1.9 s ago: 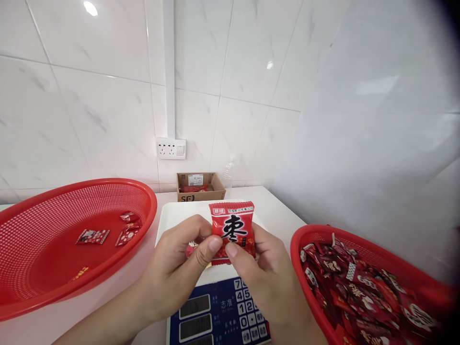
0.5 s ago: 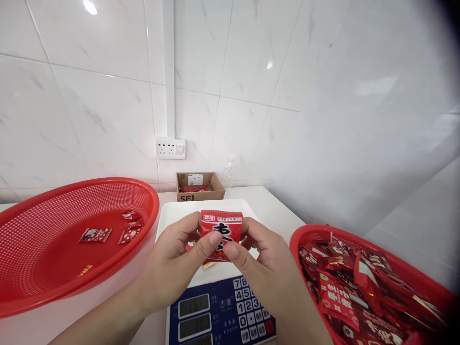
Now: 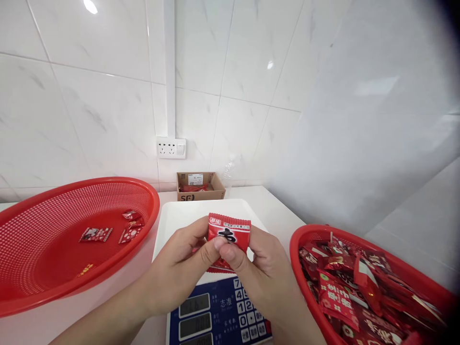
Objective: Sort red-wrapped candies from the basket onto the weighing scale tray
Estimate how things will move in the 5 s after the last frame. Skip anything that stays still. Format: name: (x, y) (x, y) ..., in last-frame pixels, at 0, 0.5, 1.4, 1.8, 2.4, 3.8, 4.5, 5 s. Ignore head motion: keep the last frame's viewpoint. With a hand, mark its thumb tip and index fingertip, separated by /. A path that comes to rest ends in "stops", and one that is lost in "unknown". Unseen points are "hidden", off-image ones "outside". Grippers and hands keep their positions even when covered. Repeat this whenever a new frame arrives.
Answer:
red candy packet with large black character: (229, 237) (219, 232) (225, 228) (228, 227) (140, 206) hidden (103, 233) (104, 234)
left hand: (228, 235)/(243, 235) (220, 226)/(226, 232) (223, 231)/(236, 247) (225, 230)/(232, 251) (145, 202)/(140, 197) unknown
right hand: (218, 240)/(208, 246) (208, 248)/(213, 255) (232, 237)/(204, 246) (227, 229)/(213, 250) (232, 227)/(232, 249) (244, 227)/(241, 243) stops

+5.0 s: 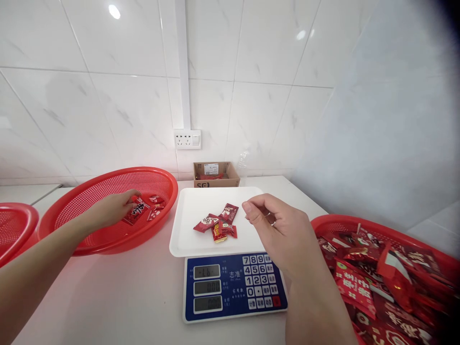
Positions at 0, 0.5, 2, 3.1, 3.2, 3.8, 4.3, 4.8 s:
red candy packet with large black character: (136, 211) (136, 211) hidden (134, 228) stops
long maroon candy packet: (206, 223) (206, 223) (205, 208) (223, 232) (223, 231) (224, 222) (225, 223) (217, 218)
small bright red candy: (230, 230) (230, 230) (234, 213) (253, 251) (252, 250) (267, 261) (268, 263) (253, 233)
left hand: (136, 200)/(140, 197) (137, 201)/(142, 195) (210, 204)/(207, 204) (229, 237)/(229, 231) (230, 232)/(228, 232) (229, 226)/(231, 221) (217, 212)/(229, 227) (217, 205)/(225, 196)
right hand: (246, 202)/(245, 216) (245, 201)/(243, 216) (227, 212)/(227, 210) (226, 212)/(232, 230) (228, 212)/(231, 229) (238, 219)/(248, 245) (237, 219)/(248, 246) (243, 198)/(235, 194)

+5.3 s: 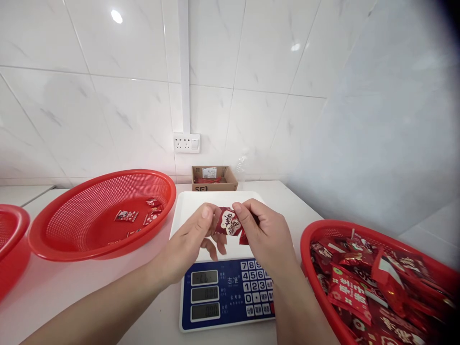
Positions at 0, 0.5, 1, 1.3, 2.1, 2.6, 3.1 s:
long maroon candy packet: (229, 221) (241, 202) (251, 197) (248, 197) (246, 198) (232, 218) (230, 223)
maroon candy packet with white markings: (224, 211) (224, 211) (224, 211) (224, 211) (229, 198) (230, 197) hidden
small yellow and red candy: (216, 230) (216, 230) (216, 225) (219, 222) (221, 205) (211, 205) hidden
small bright red candy: (244, 238) (252, 227) (260, 223) (257, 222) (255, 223) (245, 226) hidden
left hand: (216, 207)/(229, 223) (219, 211)/(221, 211) (213, 228)/(222, 218) (231, 231)/(232, 209) (230, 190)/(232, 196) (228, 195)/(229, 200) (237, 215)/(234, 213)
right hand: (233, 202)/(237, 226) (248, 193)/(245, 206) (260, 187)/(254, 199) (258, 187)/(251, 200) (255, 187)/(250, 201) (229, 203)/(229, 212) (247, 193)/(239, 189)

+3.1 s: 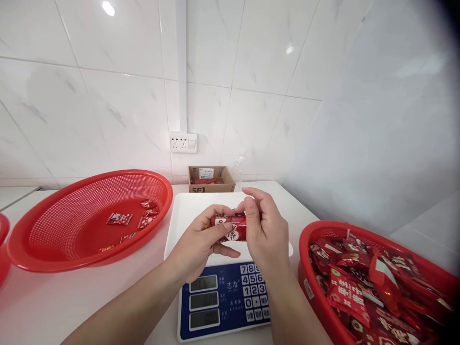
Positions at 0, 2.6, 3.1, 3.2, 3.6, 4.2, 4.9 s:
long maroon candy packet: (230, 227) hidden (112, 223) stops
red plastic basket: (3, 244) hidden (17, 306) (40, 286) (99, 233) stops
right hand: (248, 196)/(239, 191) (243, 210)/(240, 186) (204, 254)/(200, 218) (205, 287)/(198, 247) (357, 324)/(334, 286) (364, 331)/(321, 291) (372, 254)/(360, 242)

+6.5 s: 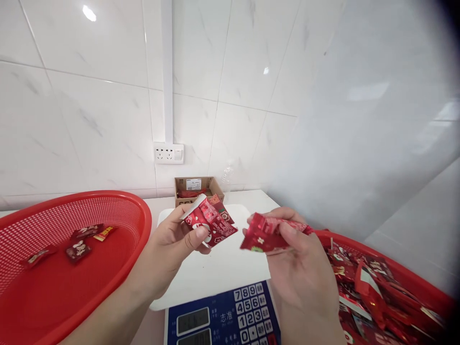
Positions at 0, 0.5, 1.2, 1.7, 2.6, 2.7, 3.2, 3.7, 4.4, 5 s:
small red candy packet with white edge: (202, 217) (206, 226) (213, 237) (222, 228) hidden hidden hidden hidden hidden hidden
maroon candy packet with gold lettering: (219, 213) (212, 207) (210, 214) (202, 210) (213, 236) (213, 237) (213, 237) (212, 238) (214, 252) (218, 226)
pinkish red candy packet with green spot: (272, 235) (240, 273) (241, 275) (241, 255) (237, 282) (237, 283) (233, 288) (242, 285) (243, 296) (235, 276)
left hand: (207, 222)/(211, 209) (214, 234)/(213, 223) (218, 248)/(219, 239) (201, 218)/(197, 202) (209, 226)/(211, 236) (211, 228)/(213, 236) (216, 243)/(213, 241) (219, 237)/(217, 235) (221, 258)/(223, 248) (213, 226)/(216, 226)
right hand: (279, 217)/(270, 224) (224, 239)/(227, 231) (221, 244)/(217, 245) (229, 225)/(230, 237) (217, 241)/(212, 244) (217, 242)/(208, 244) (212, 244)/(210, 251) (225, 234)/(224, 248) (214, 247)/(212, 251) (219, 226)/(213, 227)

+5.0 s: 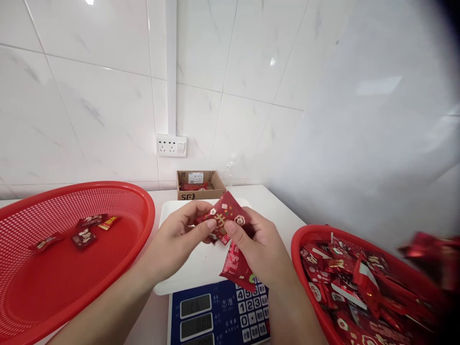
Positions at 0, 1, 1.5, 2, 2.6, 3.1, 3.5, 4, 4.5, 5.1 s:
maroon candy packet with gold lettering: (223, 217) (209, 216) (202, 248) (195, 240) (187, 231) (187, 231) (187, 231) (187, 231) hidden hidden
pinkish red candy packet with green spot: (239, 265) (235, 243) (242, 232) (234, 232) (223, 246) (220, 246) (215, 248) stops
red patterned candy packet with gold edges: hidden (391, 327) (391, 327) (391, 327) (391, 327) (377, 317) (369, 300) (253, 277) (230, 275) (253, 229)
left hand: (218, 217)/(220, 217) (208, 209)/(204, 203) (217, 226)/(217, 215) (229, 232)/(231, 231) (219, 246)/(218, 243) (214, 248)/(224, 247) (248, 273)/(248, 258) (250, 262)/(241, 275) (233, 238)/(220, 260) (210, 215)/(209, 209)
right hand: (223, 217)/(217, 218) (237, 202)/(231, 202) (252, 198)/(248, 192) (233, 224)/(236, 238) (324, 288)/(314, 271) (385, 318)/(371, 286) (347, 278)/(343, 263) (256, 263)/(246, 266) (257, 266)/(249, 291) (272, 235)/(265, 254)

